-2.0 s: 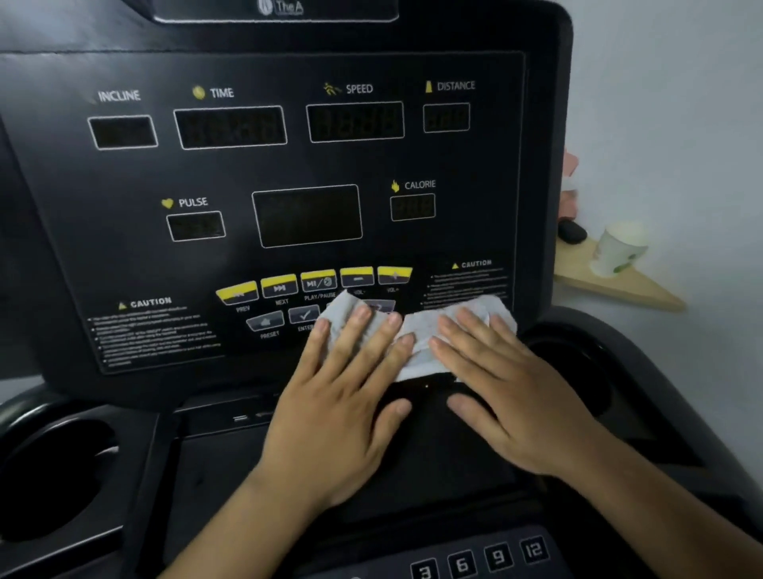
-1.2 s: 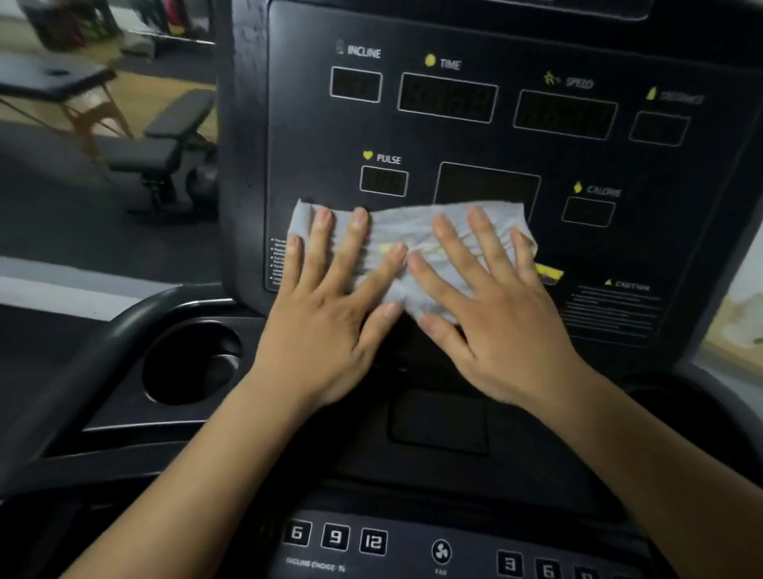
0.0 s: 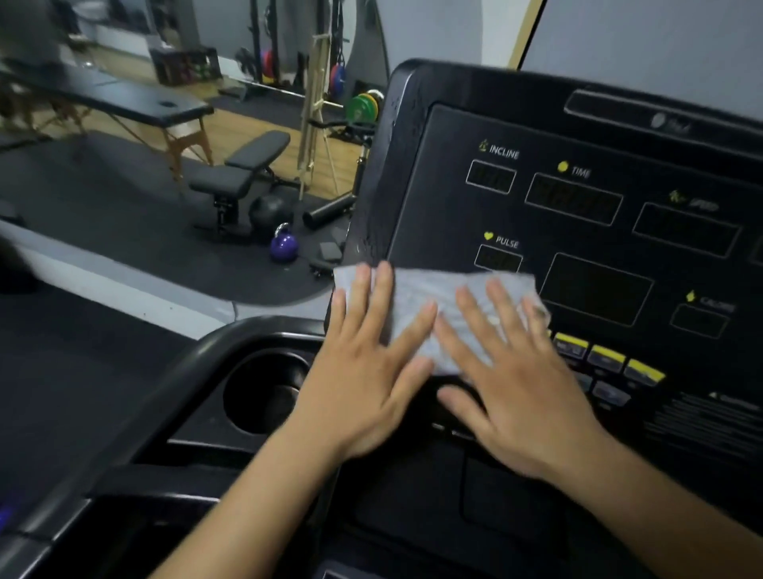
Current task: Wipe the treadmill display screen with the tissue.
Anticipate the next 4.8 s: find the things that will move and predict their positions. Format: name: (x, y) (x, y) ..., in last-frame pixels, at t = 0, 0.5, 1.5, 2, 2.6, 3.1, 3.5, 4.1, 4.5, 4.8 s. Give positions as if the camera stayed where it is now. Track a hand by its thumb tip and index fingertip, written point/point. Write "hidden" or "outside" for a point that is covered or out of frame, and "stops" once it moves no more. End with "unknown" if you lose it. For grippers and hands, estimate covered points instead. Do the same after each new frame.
white tissue: (436, 308) (483, 208) (595, 133) (733, 130) outside outside (733, 360) (592, 405) (484, 370) (413, 331)
left hand: (424, 348)/(431, 295) (459, 241)/(474, 183) (573, 175)/(581, 92) (712, 181)/(723, 91) outside outside (695, 408)/(732, 333) (529, 438)/(565, 393) (468, 457)/(452, 383) (414, 419)/(384, 350)
right hand: (439, 383)/(439, 314) (473, 278)/(482, 213) (581, 187)/(594, 123) (713, 190)/(735, 127) outside outside (704, 420)/(725, 357) (602, 485)/(588, 419) (490, 447)/(480, 384) (418, 417)/(410, 358)

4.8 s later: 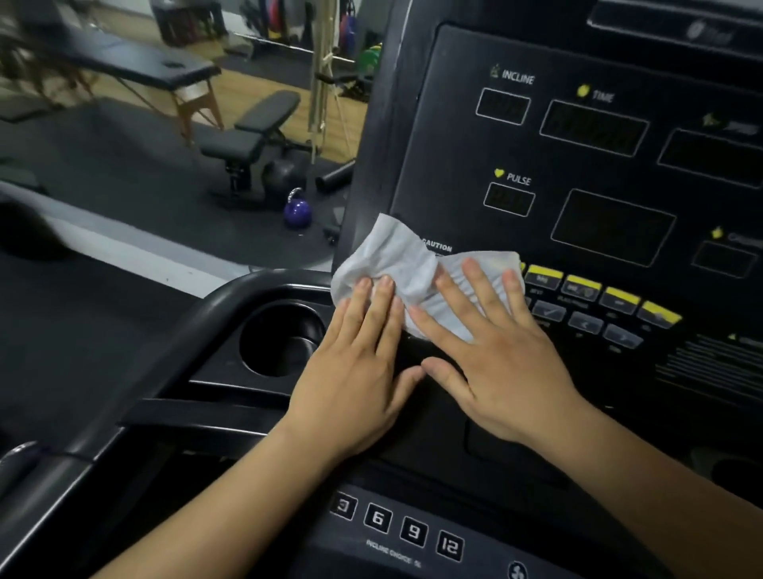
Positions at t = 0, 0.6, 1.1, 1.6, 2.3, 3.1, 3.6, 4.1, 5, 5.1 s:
white tissue: (420, 277) (421, 183) (484, 53) (544, 53) (696, 138) outside (687, 384) (529, 329) (478, 69) (470, 151)
left hand: (419, 361)/(391, 297) (414, 271)/(402, 208) (468, 135)/(464, 69) (502, 124)/(512, 52) (651, 217)/(661, 143) outside (640, 438)/(648, 389) (490, 391)/(498, 348) (463, 136)/(458, 87) (457, 224)/(451, 168)
right hand: (423, 360)/(416, 304) (416, 263)/(421, 205) (473, 136)/(487, 72) (527, 128)/(550, 55) (666, 220)/(708, 150) outside (688, 454)/(688, 395) (551, 403)/(538, 350) (462, 159)/(477, 96) (460, 231)/(473, 171)

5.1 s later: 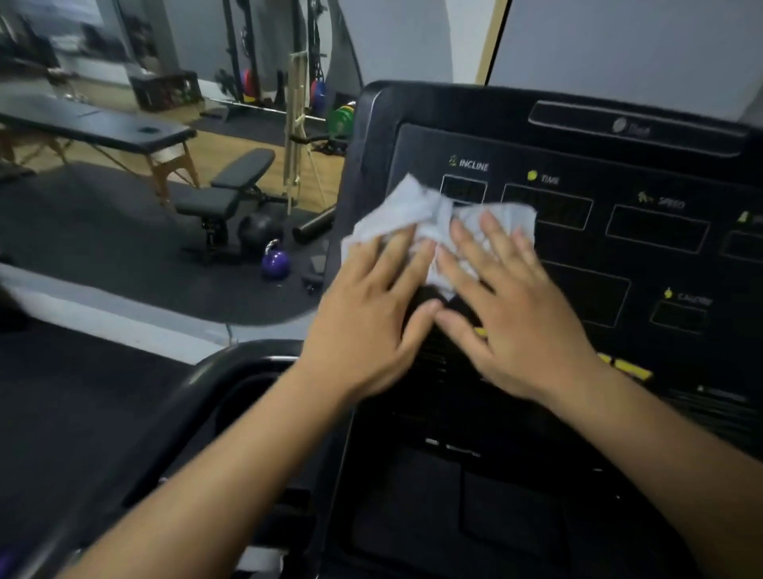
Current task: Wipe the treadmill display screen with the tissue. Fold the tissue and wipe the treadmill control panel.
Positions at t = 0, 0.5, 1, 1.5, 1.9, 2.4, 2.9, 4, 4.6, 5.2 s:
white tissue: (438, 229) (505, 177) (690, 179) outside (651, 427) (404, 365) (379, 410) (456, 453) (450, 468) (450, 471)
left hand: (431, 297)/(421, 243) (502, 245)/(491, 189) (672, 253)/(663, 192) outside (624, 503)/(615, 445) (364, 418)/(385, 386) (346, 370)/(367, 373) (448, 450)/(460, 413) (417, 434)/(419, 417) (401, 408)/(402, 448)
right hand: (435, 305)/(442, 245) (502, 251)/(512, 191) (676, 259)/(699, 195) outside (665, 497)/(653, 443) (410, 432)/(404, 382) (422, 389)/(419, 372) (505, 434)/(502, 434) (530, 429)/(523, 427) (491, 434)/(497, 439)

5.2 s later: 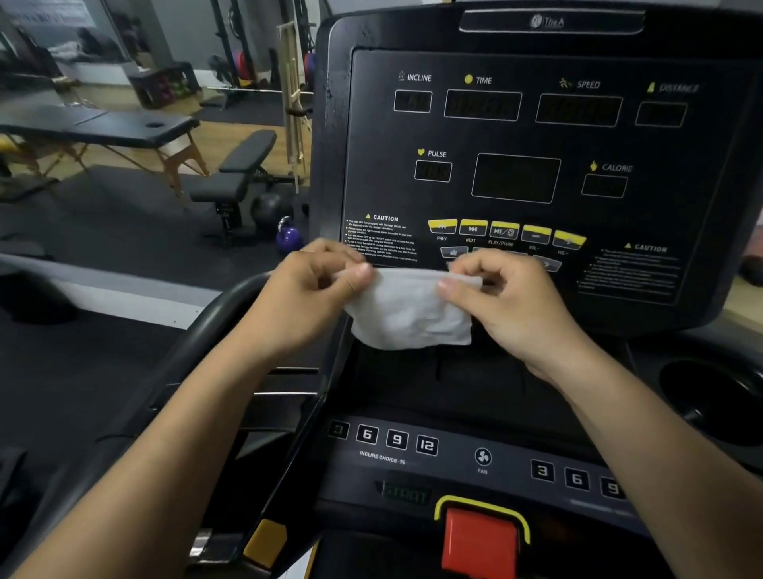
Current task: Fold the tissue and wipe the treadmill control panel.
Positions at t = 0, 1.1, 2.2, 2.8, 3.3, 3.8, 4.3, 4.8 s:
white tissue: (409, 309) (426, 347) (395, 346) (393, 365) (397, 344) (397, 372) (394, 336) (498, 389)
left hand: (368, 267)/(370, 294) (402, 339)/(401, 295) (389, 378)/(383, 356) (386, 408)/(377, 384) (401, 379)/(394, 344) (387, 424)/(384, 394) (394, 368)/(396, 349) (510, 454)/(472, 422)
right hand: (440, 282)/(443, 284) (440, 321)/(452, 278) (386, 369)/(399, 339) (388, 397)/(387, 379) (387, 369)/(391, 345) (384, 409)/(390, 384) (383, 359)/(390, 358) (512, 413)/(482, 407)

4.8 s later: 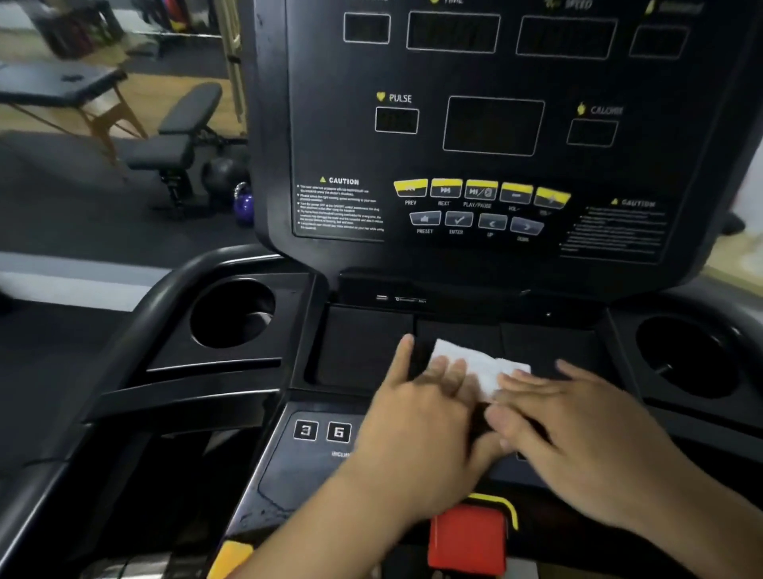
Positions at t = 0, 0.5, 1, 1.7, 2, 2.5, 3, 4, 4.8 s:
white tissue: (480, 370) (518, 374) (541, 376) (371, 323) (362, 325) (366, 350) (361, 330) (369, 335) (377, 327)
left hand: (495, 439)/(453, 403) (527, 443)/(500, 403) (555, 433)/(533, 398) (353, 363)/(342, 348) (362, 369)/(359, 329) (367, 386)/(353, 357) (361, 365)/(363, 320) (377, 382)/(372, 332) (389, 379)/(391, 313)
right hand: (501, 408)/(463, 389) (532, 408)/(494, 387) (561, 399)/(520, 406) (353, 357)/(373, 323) (349, 363)/(360, 327) (356, 393)/(362, 372) (348, 365)/(357, 337) (362, 367)/(364, 346) (363, 364)/(375, 330)

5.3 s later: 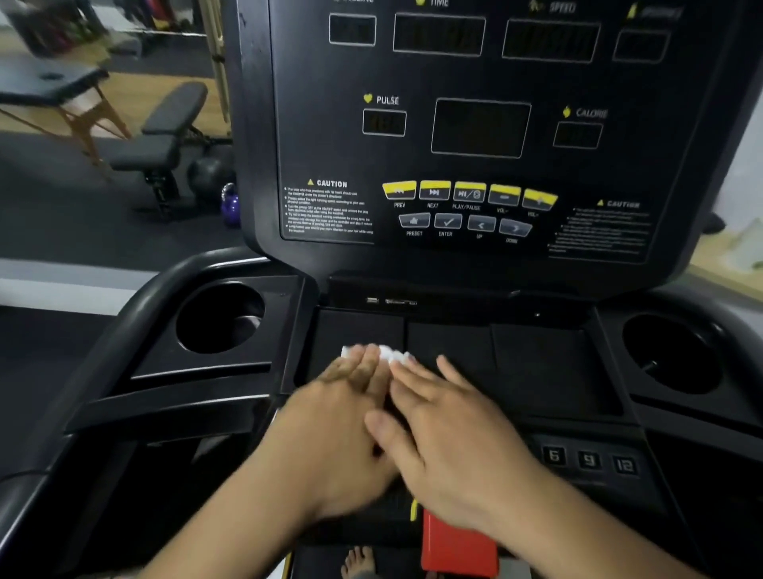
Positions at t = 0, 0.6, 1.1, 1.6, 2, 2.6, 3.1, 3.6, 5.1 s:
white tissue: (381, 357) (477, 376) (503, 341) (555, 375) (559, 371) (557, 338) (564, 366) (549, 333) (543, 340)
left hand: (407, 422)/(408, 336) (504, 464)/(480, 393) (546, 426)/(521, 349) (592, 471)/(576, 376) (579, 442)/(560, 386) (591, 413)/(560, 354) (579, 445)/(542, 383) (597, 413)/(547, 336) (590, 413)/(543, 340)
right hand: (367, 405)/(378, 357) (492, 427)/(462, 373) (532, 377)/(499, 341) (589, 413)/(535, 376) (601, 423)/(549, 374) (568, 353)/(544, 354) (603, 419)/(552, 366) (562, 356)/(537, 338) (547, 361)/(529, 344)

